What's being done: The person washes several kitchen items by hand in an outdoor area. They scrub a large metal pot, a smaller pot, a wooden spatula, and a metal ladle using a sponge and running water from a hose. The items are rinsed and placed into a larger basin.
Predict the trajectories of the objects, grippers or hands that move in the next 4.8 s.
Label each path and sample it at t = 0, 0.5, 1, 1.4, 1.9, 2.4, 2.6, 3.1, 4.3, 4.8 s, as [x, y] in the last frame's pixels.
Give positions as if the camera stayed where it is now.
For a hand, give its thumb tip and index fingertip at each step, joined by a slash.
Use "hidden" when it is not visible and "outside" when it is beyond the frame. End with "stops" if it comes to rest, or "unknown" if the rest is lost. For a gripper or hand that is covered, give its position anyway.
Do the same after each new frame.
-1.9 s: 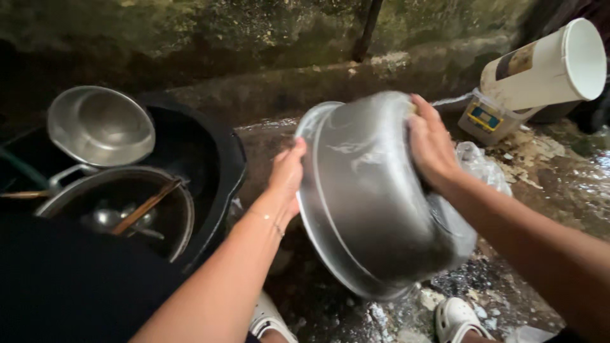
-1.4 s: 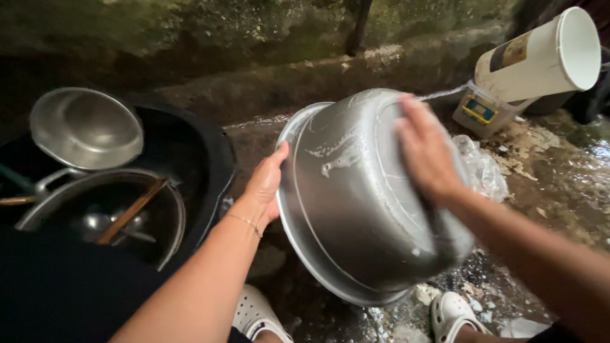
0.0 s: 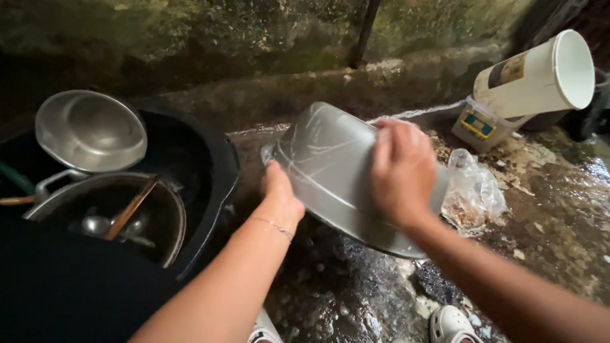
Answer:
large gray basin: [348, 179] [375, 165] [367, 167] [304, 186] [301, 210] stops
yellow sponge: hidden hidden hidden [446, 230] [470, 256] [503, 286] [518, 299] [518, 299] hidden hidden
left hand: [273, 159]/[292, 159] [282, 138]/[301, 147] [373, 127]/[367, 128] [336, 237]/[343, 230] [383, 261]/[367, 232] [403, 251]/[395, 230] [396, 255]/[391, 231] [345, 247]/[328, 217] [126, 215]/[140, 215] [185, 167]/[192, 170]
right hand: [384, 133]/[381, 127] [470, 157]/[444, 155] [467, 145]/[457, 149] [449, 230]/[440, 236] [470, 267]/[466, 262] [498, 290]/[501, 303] [493, 272]/[496, 288] [421, 215]/[420, 208] [259, 182]/[251, 193] [250, 177]/[234, 183]

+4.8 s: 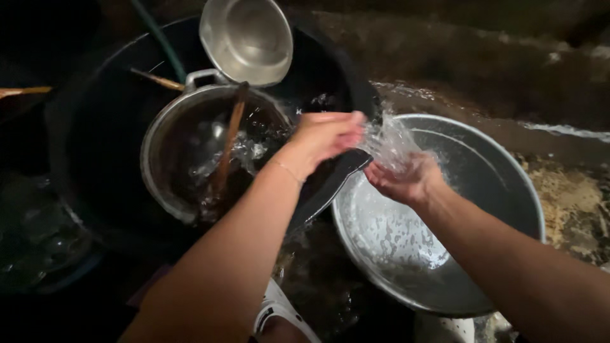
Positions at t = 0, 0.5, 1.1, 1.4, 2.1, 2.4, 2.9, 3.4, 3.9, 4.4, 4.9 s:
small metal saucepan with black handle: [247, 40] [247, 40] [247, 40] [250, 35] [278, 84] [225, 120] [233, 138] [218, 101] [256, 102] [286, 106] [334, 88]
left hand: [356, 119]/[357, 122] [251, 168]/[244, 137] [281, 83]/[258, 49] [301, 48]/[297, 45] [266, 138]/[286, 120] [219, 171]/[239, 160] [227, 195]/[241, 191] [209, 140]/[208, 157] [237, 137]/[219, 99] [245, 133]/[232, 74] [280, 101]/[288, 36]
right hand: [406, 154]/[384, 152] [384, 156]/[389, 156] [339, 151]/[348, 113] [342, 147]/[343, 119] [334, 113]/[351, 101] [271, 137]/[292, 91] [262, 149]/[283, 100] [257, 183]/[252, 152] [306, 159]/[307, 130] [414, 155]/[390, 157] [405, 159]/[393, 147]

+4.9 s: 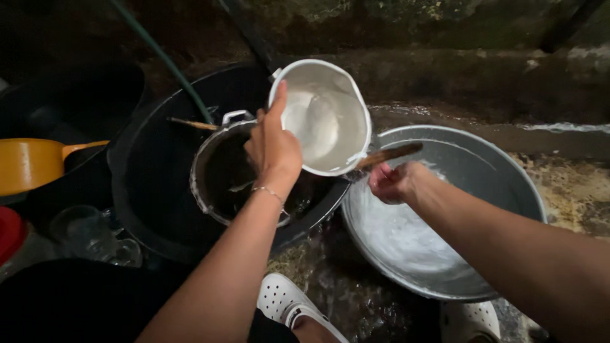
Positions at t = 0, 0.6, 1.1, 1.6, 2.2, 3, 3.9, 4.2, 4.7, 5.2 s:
large gray basin: [443, 212] [443, 212] [443, 212] [450, 208] [470, 197] [469, 192] [472, 175] [473, 170] [511, 141] [490, 209]
small metal saucepan with black handle: [319, 117] [371, 102] [318, 101] [262, 119] stops
left hand: [277, 132]/[278, 85] [324, 115]/[369, 58] [283, 127]/[271, 79] [386, 207]/[373, 182] [407, 178]/[394, 159] [412, 148]/[398, 142] [420, 218]/[405, 193] [433, 219]/[417, 193] [458, 134]/[450, 130] [436, 154]/[430, 162]
right hand: [394, 169]/[382, 160] [416, 179]/[397, 165] [405, 175]/[393, 176] [415, 243]/[424, 243] [400, 240]/[399, 212] [504, 258]/[500, 269] [544, 238]/[537, 231] [527, 241]/[523, 241] [523, 233]/[522, 236] [599, 207]/[606, 221]

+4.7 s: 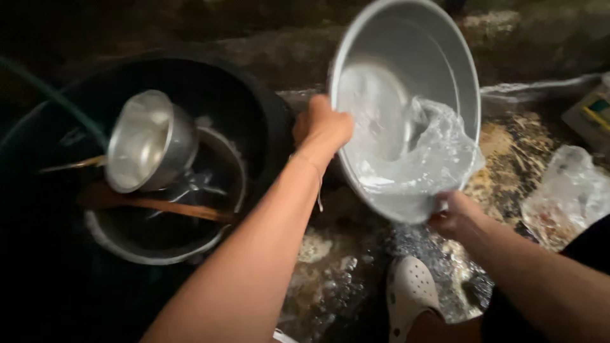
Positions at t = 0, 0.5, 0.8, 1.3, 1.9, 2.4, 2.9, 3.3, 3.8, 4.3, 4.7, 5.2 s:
large gray basin: [405, 110] [401, 178] [405, 165] [366, 126] [386, 73] [387, 100] [381, 115] [363, 131] [353, 111] [347, 111] [362, 103] [366, 94]
small metal saucepan with black handle: [150, 142] [150, 142] [150, 142] [150, 142] [132, 158] [192, 119] [130, 125] [188, 159] [176, 96] outside outside outside
left hand: [343, 119]/[338, 115] [329, 144]/[329, 150] [329, 197]/[337, 199] [356, 118]/[353, 112] [145, 176]/[113, 184] [164, 158]/[146, 167] [118, 159]/[87, 171] [184, 184]/[180, 207] [173, 141]/[172, 151] [211, 41]/[211, 56] [239, 25]/[245, 45] [264, 20]/[236, 3]
right hand: [429, 198]/[429, 200] [485, 157]/[493, 168] [498, 133]/[519, 135] [360, 180]/[366, 163] [433, 49]/[428, 45] [444, 59]/[427, 67] [437, 72]/[419, 83] [418, 81]/[406, 90] [391, 24]/[391, 35] [378, 15]/[381, 36] [414, 13]/[415, 23] [431, 27]/[428, 36]

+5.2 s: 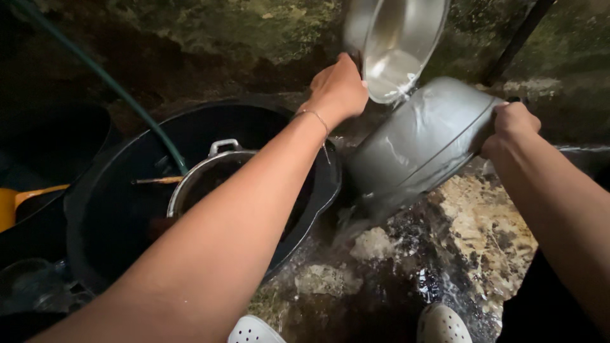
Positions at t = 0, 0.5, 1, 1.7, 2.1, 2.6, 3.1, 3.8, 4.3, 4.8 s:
large gray basin: [424, 148] [443, 128] [415, 170] [413, 227] stops
small metal saucepan with black handle: [396, 46] [269, 71] [191, 162] [178, 185] [206, 209] [196, 215] [178, 230] [175, 241] [177, 235] [146, 227]
left hand: [365, 83]/[345, 70] [276, 118]/[252, 111] [212, 197]/[193, 199] [182, 224]/[164, 221] [192, 233]/[186, 245] [179, 234]/[172, 235] [236, 231]/[231, 236] [224, 220]/[240, 227] [233, 239]/[242, 246] [185, 210]/[164, 196]
right hand: [492, 101]/[488, 108] [499, 78]/[496, 86] [365, 191]/[368, 183] [272, 196]/[265, 178] [238, 250]/[242, 237] [211, 255]/[230, 252] [234, 227]/[240, 226] [220, 218]/[227, 231] [229, 228]/[231, 215] [234, 176]/[232, 158]

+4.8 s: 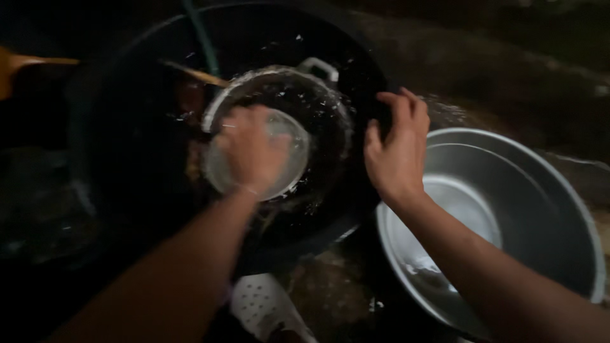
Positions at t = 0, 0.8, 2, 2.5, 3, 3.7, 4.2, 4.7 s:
large gray basin: [488, 233] [488, 233] [488, 233] [488, 233] [448, 224] [476, 235] [499, 218] [488, 231]
small metal saucepan with black handle: [259, 154] [378, 167] outside [462, 116] [562, 127] stops
left hand: [282, 141]/[261, 117] [313, 144]/[307, 131] [518, 72]/[562, 37] [384, 100]/[351, 62] [504, 335]/[452, 288] [470, 282]/[457, 266] [513, 254]/[496, 228] [511, 259]/[491, 237]
right hand: [375, 122]/[382, 97] [494, 245]/[483, 236] [482, 183]/[486, 186] [609, 302]/outside [558, 318]/[553, 326] outside [497, 301]/[474, 300] [599, 318]/outside

